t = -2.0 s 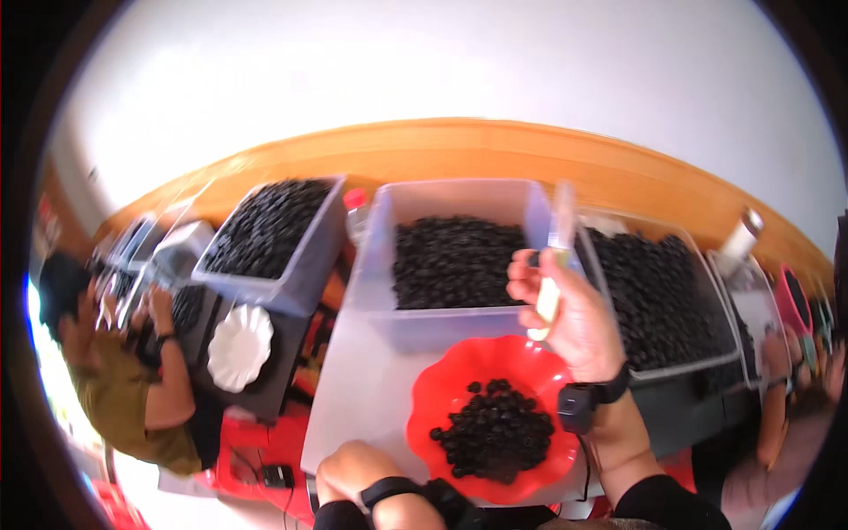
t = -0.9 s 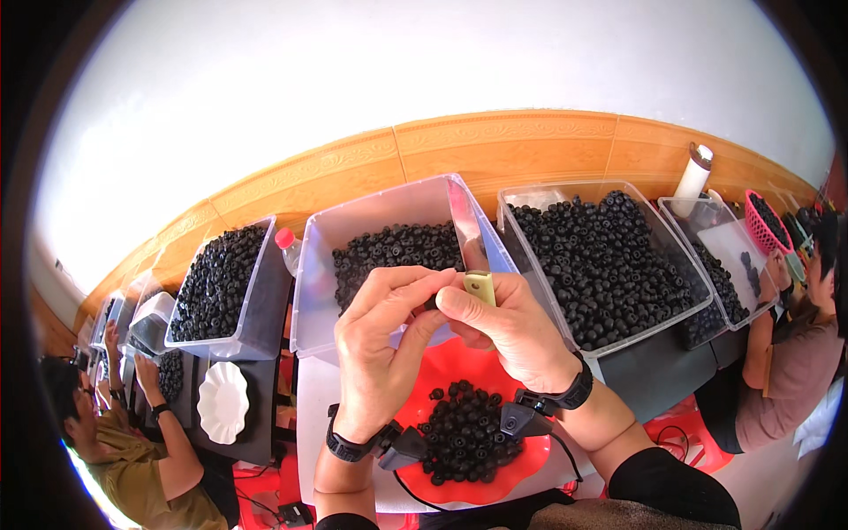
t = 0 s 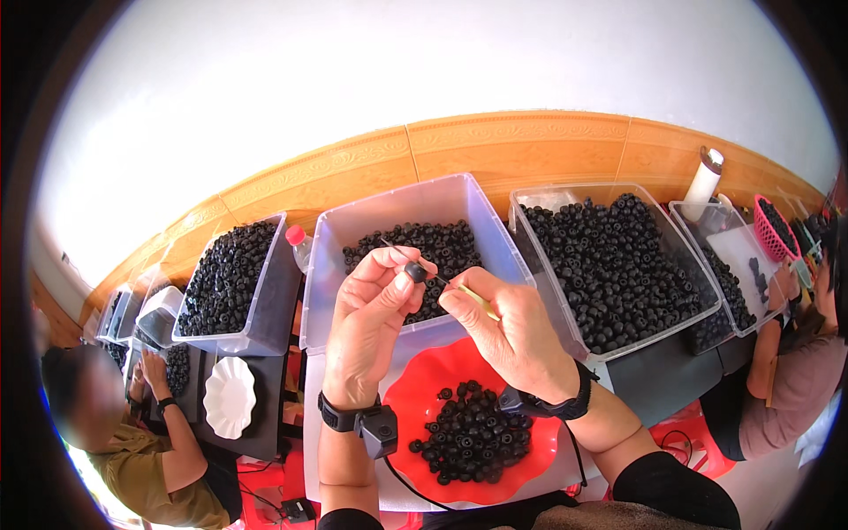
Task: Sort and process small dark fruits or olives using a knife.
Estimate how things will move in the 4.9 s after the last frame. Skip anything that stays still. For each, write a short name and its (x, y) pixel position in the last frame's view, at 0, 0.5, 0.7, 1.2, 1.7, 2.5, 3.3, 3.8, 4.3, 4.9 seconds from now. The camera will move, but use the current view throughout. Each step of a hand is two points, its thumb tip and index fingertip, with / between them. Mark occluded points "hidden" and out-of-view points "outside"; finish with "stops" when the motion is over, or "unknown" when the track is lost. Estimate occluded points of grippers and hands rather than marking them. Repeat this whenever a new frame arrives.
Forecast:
knife with pale green handle: (448, 282) (438, 291) (435, 295) (448, 289) (434, 305) (473, 270) (505, 235) (477, 255) stops
black olive: (415, 272) (400, 264) (403, 264) (407, 266) (401, 265) (446, 296) hidden hidden hidden hidden
left hand: (407, 273)/(411, 253) (384, 267)/(406, 239) (388, 271)/(406, 241) (400, 272)/(398, 230) (397, 271)/(388, 226) (444, 308)/(438, 261) (469, 351)/(469, 321) (457, 410)/(480, 381) (426, 410)/(439, 384) (430, 405)/(449, 390)

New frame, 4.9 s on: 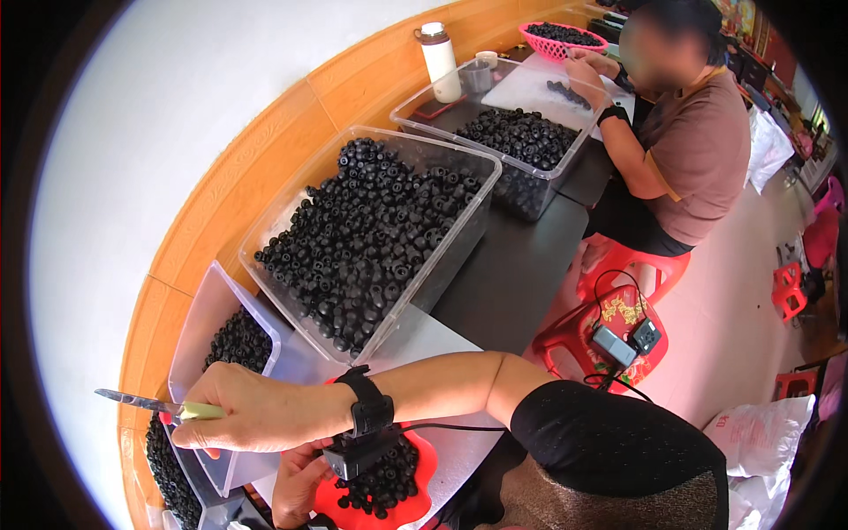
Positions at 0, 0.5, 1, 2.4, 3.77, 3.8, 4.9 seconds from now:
knife with pale green handle: (170, 407) (174, 399) (185, 400) (207, 376) (214, 378) (212, 372) (213, 408)
left hand: (327, 464)/(331, 442) (258, 433)/(261, 413) (205, 421)/(212, 396) (197, 411)/(214, 384) (206, 402)/(209, 388) (206, 403)/(208, 389) (193, 418)/(189, 406)
right hand: (180, 439)/(234, 445) (190, 426)/(229, 427) (205, 418)/(225, 406) (210, 407)/(210, 402) (213, 407)/(205, 395) (212, 404)/(207, 394) (220, 421)/(232, 400)

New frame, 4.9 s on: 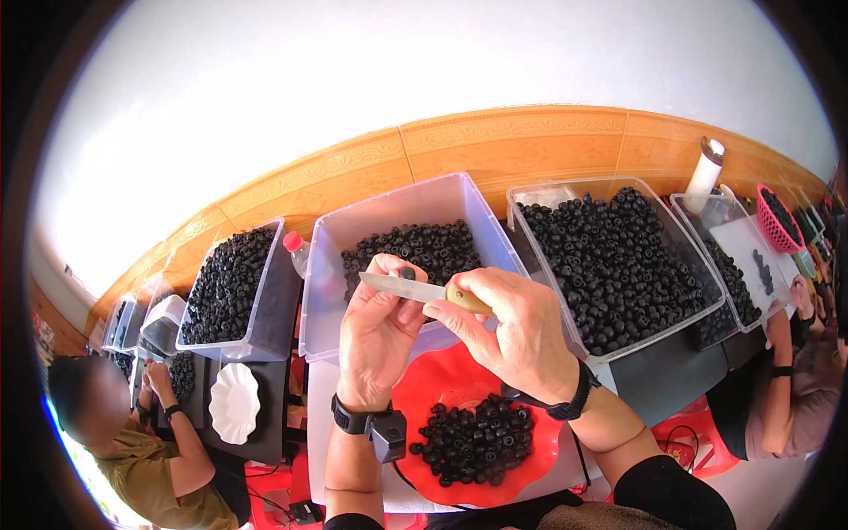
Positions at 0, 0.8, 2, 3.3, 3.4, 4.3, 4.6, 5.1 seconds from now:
knife with pale green handle: (435, 293) (435, 288) (474, 248) (487, 285) (494, 285) (532, 249) (490, 268) (463, 272)
black olive: hidden hidden hidden hidden hidden (470, 271) (423, 272) (412, 280)
left hand: (393, 281)/(397, 268) (394, 280)/(391, 261) (430, 299)/(428, 261) (437, 276)/(451, 271) (452, 279)/(454, 269) (462, 289)/(455, 276) (413, 276)/(426, 259) (400, 281)/(410, 258)
right hand: (434, 309)/(462, 303) (433, 301)/(458, 293) (450, 279)/(447, 298) (445, 316)/(442, 270) (452, 309)/(451, 261) (491, 262)/(478, 260) (450, 290)/(448, 292) (449, 293)/(454, 265)

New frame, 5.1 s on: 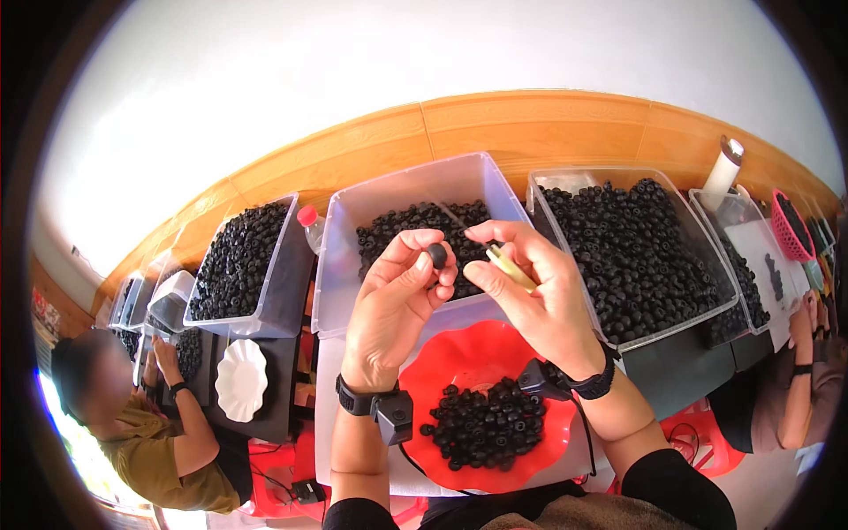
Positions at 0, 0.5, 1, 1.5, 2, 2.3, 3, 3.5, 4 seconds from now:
knife with pale green handle: (489, 249) (475, 283) (471, 331) (474, 251) (455, 268) (454, 267) (478, 237) (468, 253) (504, 250)
black olive: (436, 256) (459, 264) (457, 270) (439, 255) (430, 250) (427, 252) (370, 263) (446, 261) hidden
left hand: (424, 256)/(434, 233) (443, 273)/(459, 253) (443, 272)/(458, 258) (423, 260)/(439, 242) (414, 264)/(420, 244) (417, 268)/(411, 248) (365, 271)/(360, 224) (435, 263)/(423, 227) (469, 277)/(466, 245)
right hand: (474, 271)/(480, 242) (483, 282)/(467, 247) (477, 290)/(462, 255) (471, 270)/(488, 253) (456, 284)/(481, 276) (455, 284)/(476, 274) (477, 249)/(496, 251) (460, 279)/(471, 255) (481, 270)/(474, 278)

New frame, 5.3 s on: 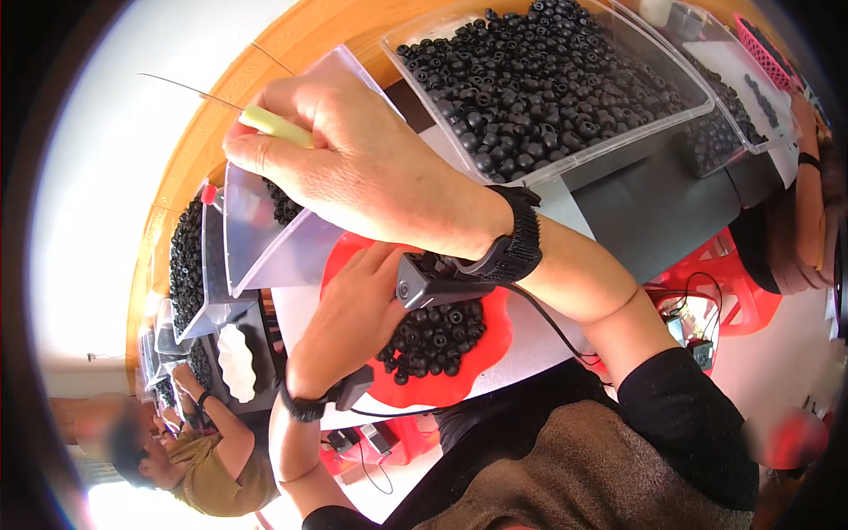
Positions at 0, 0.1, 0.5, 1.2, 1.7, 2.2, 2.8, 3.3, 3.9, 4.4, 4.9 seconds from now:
knife with pale green handle: (238, 111) (233, 107) (199, 105) (261, 151) (277, 199) (302, 148) (311, 117) (295, 181) (294, 187) (271, 175) (280, 182)
handful of black olives: hidden hidden hidden (298, 255) (283, 235) (295, 219) (291, 219) (288, 219) (285, 220) (266, 214) (260, 223)
black olive: hidden hidden hidden hidden hidden hidden (288, 169) (285, 190) (288, 177) (270, 178) (254, 179)
left hand: (416, 308)/(405, 262) (436, 314)/(421, 258) (404, 304)/(400, 288) (290, 206)/(320, 175) (257, 181)/(290, 144) (264, 171)/(299, 147) (259, 173)/(300, 133) (263, 181)/(301, 181) (272, 179)/(304, 157) (244, 182)/(267, 173) (240, 187)/(265, 178)
right hand: (247, 149)/(277, 164) (240, 153)/(268, 166) (219, 176)/(236, 168) (257, 175)/(284, 177) (287, 203)/(285, 192) (296, 181)/(294, 175) (295, 155)/(295, 161) (288, 206)/(268, 173) (297, 211)/(271, 172) (280, 193)/(279, 157) (294, 198)/(287, 161)

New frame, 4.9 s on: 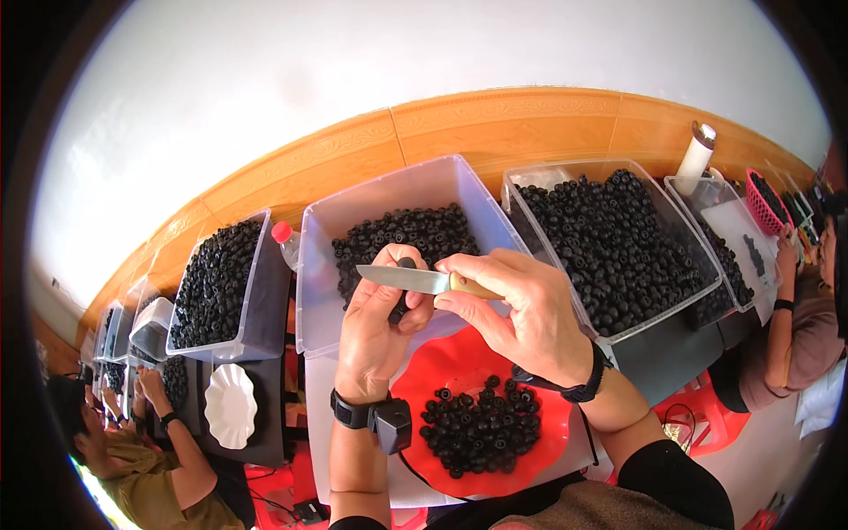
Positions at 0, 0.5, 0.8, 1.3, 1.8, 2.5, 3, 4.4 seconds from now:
knife with pale green handle: (440, 282) (461, 238) (448, 262) (543, 232) (554, 228) (504, 238) (524, 227) (424, 322)
handful of black olives: (399, 309) (392, 327) hidden hidden hidden hidden (361, 301) (424, 340)
black olive: (407, 265) (402, 283) (425, 270) hidden hidden (460, 285) hidden hidden
left hand: (393, 267)/(413, 268) (383, 273)/(411, 278) (404, 269)/(428, 266) (458, 257)/(482, 285) (467, 252)/(494, 282) (432, 278)/(456, 270) (329, 250)/(358, 241) (423, 268)/(442, 262)
right hand: (449, 302)/(455, 267) (460, 263)/(470, 248) (445, 282)/(445, 257) (528, 222)/(500, 221) (539, 218)/(509, 218) (471, 256)/(450, 268) (481, 254)/(458, 266) (444, 314)/(445, 298)

